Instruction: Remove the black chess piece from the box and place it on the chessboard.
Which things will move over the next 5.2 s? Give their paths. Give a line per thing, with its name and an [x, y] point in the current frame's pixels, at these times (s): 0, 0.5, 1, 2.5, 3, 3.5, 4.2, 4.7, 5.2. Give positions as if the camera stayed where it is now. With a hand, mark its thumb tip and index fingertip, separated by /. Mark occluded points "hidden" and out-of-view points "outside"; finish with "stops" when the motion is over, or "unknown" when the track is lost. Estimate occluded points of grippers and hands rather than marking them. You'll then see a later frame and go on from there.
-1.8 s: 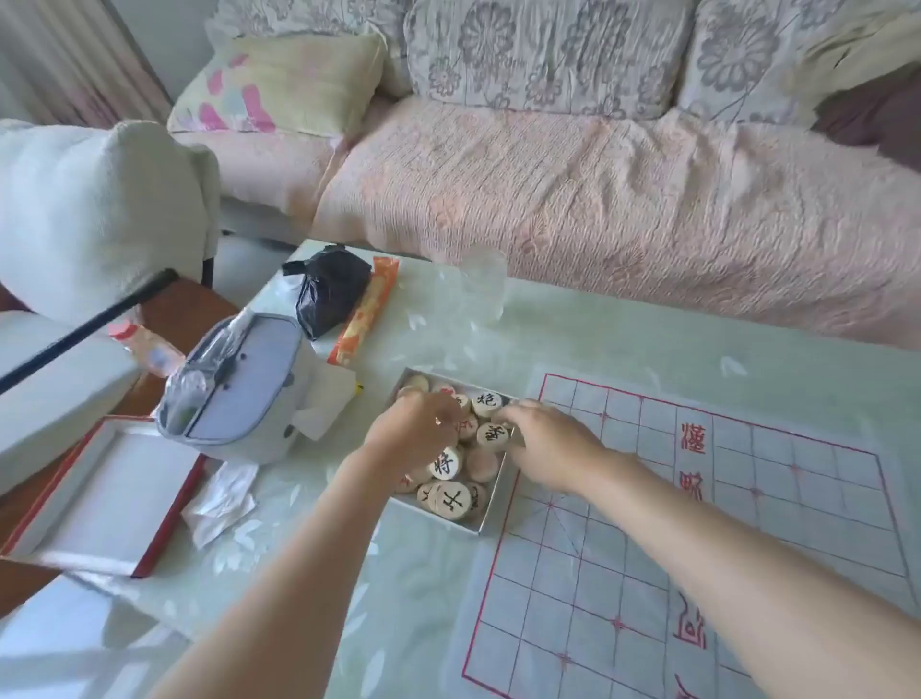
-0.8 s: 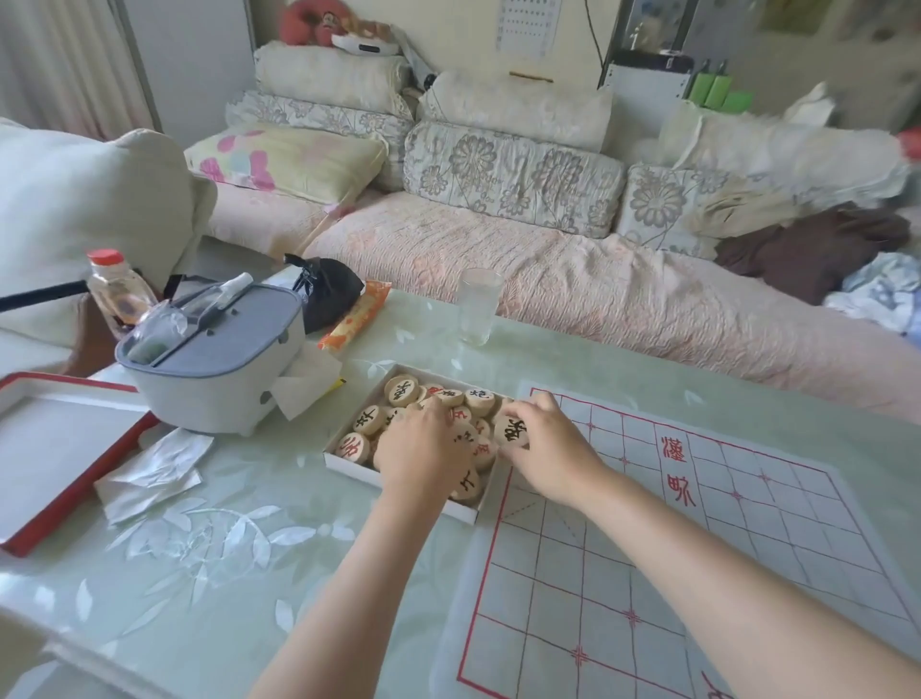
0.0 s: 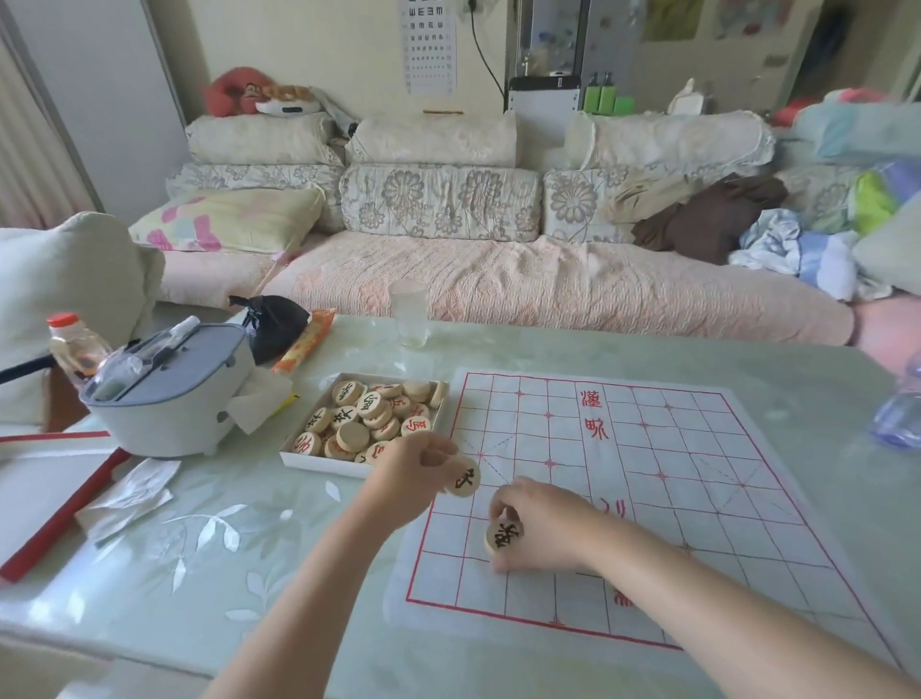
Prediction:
black elephant (象) chess piece: [504, 535] [502, 539] [502, 539] [456, 514] [425, 513] stops
black general (将) chess piece: [460, 477] [472, 465] [447, 443] stops
black advisor (士) chess piece: [400, 451] [400, 451] [400, 451] [400, 451] [400, 451] [402, 444] [445, 432] [441, 474] [443, 476]
left hand: [459, 463]/[454, 453] [459, 435]/[457, 428] [420, 464]/[419, 431] [429, 543]/[426, 499] [380, 464]/[385, 454] [373, 442]/[381, 435] [411, 423]/[424, 421] [421, 459]/[402, 465] [395, 473]/[392, 471]
right hand: [487, 564]/[487, 514] [466, 484]/[469, 445] [430, 453]/[453, 438] [442, 520]/[438, 483] [423, 463]/[415, 438] [379, 464]/[393, 449] [430, 445]/[435, 415] [422, 490]/[440, 461] [404, 429]/[409, 411]

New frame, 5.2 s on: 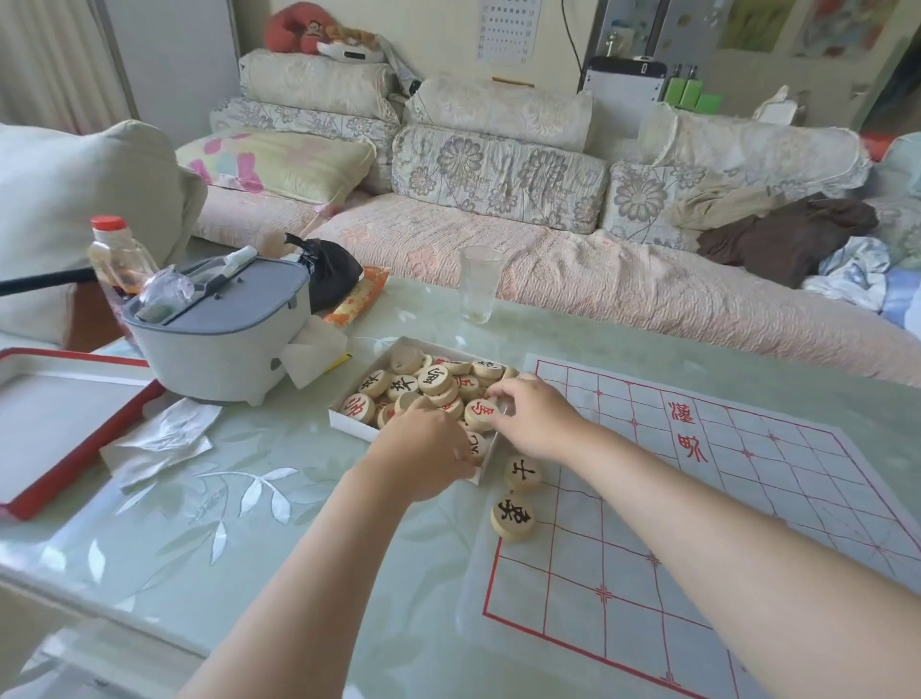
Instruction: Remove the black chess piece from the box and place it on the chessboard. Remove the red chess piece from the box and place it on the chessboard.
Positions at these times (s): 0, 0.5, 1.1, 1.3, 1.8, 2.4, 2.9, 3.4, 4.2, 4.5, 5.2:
red horse (馬) chess piece: [484, 414] [458, 389] [388, 394] [405, 390] [586, 495] [529, 500] [573, 526] [617, 552] outside outside outside
black horse (馬) chess piece: [433, 378] [433, 378] [433, 381] [453, 372] [618, 458] [562, 525] [500, 560] stops
left hand: [476, 461]/[471, 458] [444, 381]/[433, 353] [402, 408]/[391, 368] [418, 404]/[402, 363] [604, 517]/[598, 460] [529, 513]/[550, 496] [516, 571]/[504, 526] [567, 532]/[551, 500] outside outside [913, 618]/[897, 573]
right hand: [485, 411]/[488, 391] [443, 403]/[442, 359] [423, 395]/[421, 362] [447, 388]/[441, 352] [604, 481]/[604, 443] [559, 554]/[552, 496] [491, 598]/[491, 528] [591, 561]/[590, 513] outside outside outside

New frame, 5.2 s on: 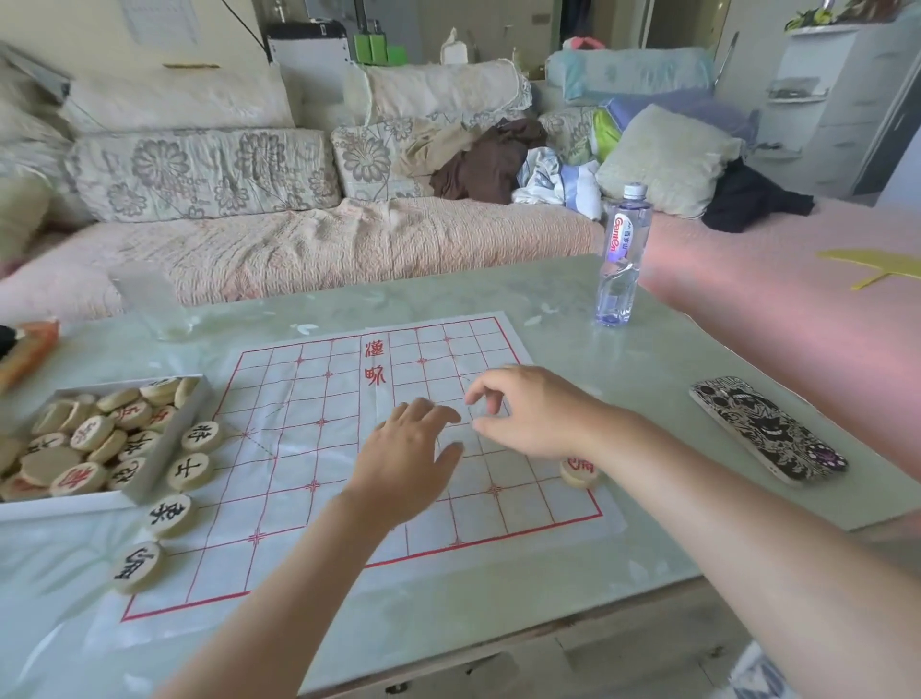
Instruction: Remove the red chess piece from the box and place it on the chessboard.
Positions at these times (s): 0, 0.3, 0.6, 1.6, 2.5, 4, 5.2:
red soldier (兵) chess piece: [91, 431] [91, 431] [88, 432] [79, 435] [211, 405] [447, 457] [447, 457]
red elephant (相) chess piece: [78, 480] [78, 480] hidden hidden [133, 425] [450, 393] [560, 435]
left hand: [461, 438]/[459, 411] [259, 429]/[274, 412] [66, 460]/[100, 435] outside/[18, 435] [140, 428]/[129, 403] [462, 409]/[445, 369] [545, 424]/[538, 396]
right hand: [477, 417]/[467, 404] [299, 441]/[287, 422] [145, 452]/[130, 440] [46, 472]/[36, 439] [176, 427]/[195, 401] [462, 393]/[456, 379] [558, 405]/[545, 395]

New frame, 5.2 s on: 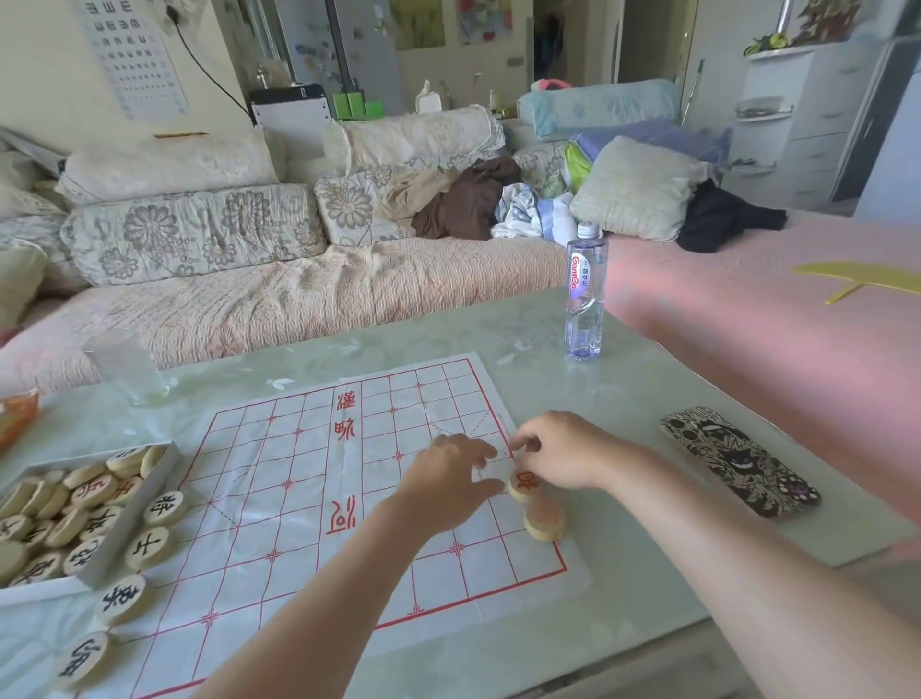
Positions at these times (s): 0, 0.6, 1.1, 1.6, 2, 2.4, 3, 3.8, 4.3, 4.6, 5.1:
red soldier (兵) chess piece: [65, 528] [65, 528] [65, 528] [65, 530] [68, 506] [82, 492] [119, 465] [412, 440] [397, 452] stops
red chariot (車) chess piece: hidden hidden hidden hidden hidden outside [3, 526] [333, 497] [337, 490] [357, 469] [469, 429]
left hand: [503, 475]/[498, 445] [163, 489]/[166, 474] outside/[4, 526] outside/[9, 521] [8, 527]/[0, 532] outside [49, 528]/[24, 500] [357, 517]/[346, 480] [345, 494]/[350, 461] [366, 491]/[363, 439] [486, 443]/[475, 414]
right hand: [518, 454]/[507, 443] [231, 477]/[217, 478] [34, 528]/[42, 505] [40, 542]/[58, 536] [72, 524]/[44, 516] [25, 520]/[75, 479] [73, 497]/[103, 458] [382, 464]/[403, 449] [376, 458]/[382, 422] [379, 441]/[377, 440] [477, 435]/[466, 410]

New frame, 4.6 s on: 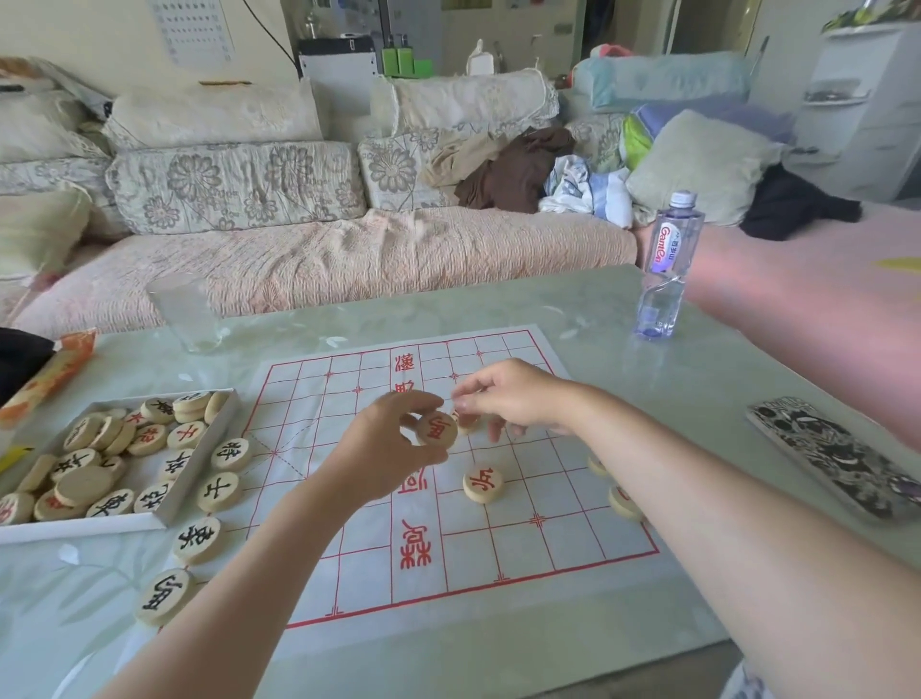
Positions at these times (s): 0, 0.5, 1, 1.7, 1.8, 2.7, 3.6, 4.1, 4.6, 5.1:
red chariot (車) chess piece: [436, 429] [553, 398] [562, 366] [536, 340] stops
red advisor (仕) chess piece: [186, 434] [186, 434] [186, 434] [186, 434] [186, 434] [186, 434] [186, 434] [186, 434] [184, 434] [214, 401]
red cannon (炮) chess piece: hidden hidden hidden hidden hidden hidden hidden [51, 437] [59, 441] [134, 424]
left hand: [445, 453]/[442, 399] [587, 412]/[566, 382] [544, 359]/[542, 358] [511, 359]/[499, 340] [508, 354]/[495, 335] [99, 456]/[108, 441] [69, 476]/[68, 437] [52, 448]/[52, 416] [92, 443]/[70, 425] [159, 430]/[146, 406]
right hand: [459, 403]/[455, 402] [566, 405]/[551, 378] [557, 380]/[556, 356] [531, 341]/[546, 343] [532, 336]/[537, 328] [150, 423]/[145, 420] [123, 459]/[123, 428] [131, 419]/[112, 391] [191, 435]/[164, 434] [210, 425]/[199, 392]

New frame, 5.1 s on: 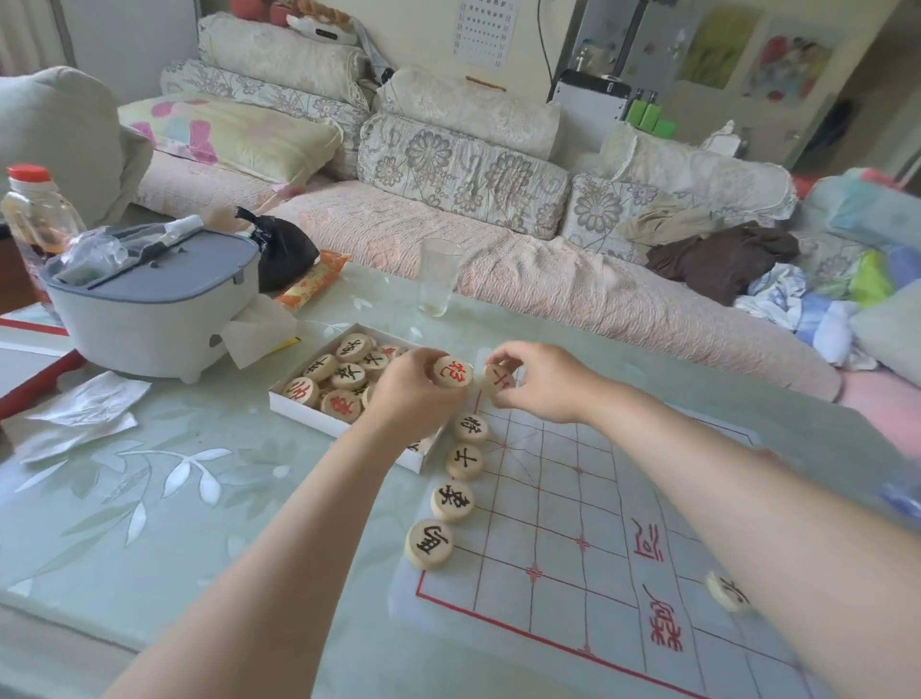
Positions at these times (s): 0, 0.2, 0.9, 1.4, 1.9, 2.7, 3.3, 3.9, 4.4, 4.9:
red advisor (仕) chess piece: [499, 379] [598, 423] [890, 537] [844, 549] [844, 579] [844, 579] [844, 579] [844, 579] hidden hidden
red cannon (炮) chess piece: [452, 373] [536, 414] [790, 541] [784, 534] [803, 523] [851, 602] [836, 676] hidden hidden hidden
round wooden chess piece: hidden hidden [441, 417] [441, 417] [441, 417] [441, 417] [441, 417] [403, 401] [377, 390] [394, 375]
left hand: [470, 389]/[454, 360] [542, 439]/[531, 396] [784, 560]/[787, 522] [788, 560]/[782, 513] [815, 548]/[803, 503] [780, 555]/[769, 524] [770, 588]/[749, 542] [458, 415]/[462, 405] [328, 389]/[341, 358] [331, 400]/[335, 350]
right hand: [492, 399]/[486, 365] [588, 443]/[582, 410] [864, 540]/[872, 520] [829, 565]/[830, 538] [829, 521]/[808, 491] [833, 628]/[813, 592] [824, 640]/[794, 583] [526, 443]/[508, 435] [371, 397]/[384, 375] [392, 378]/[389, 362]

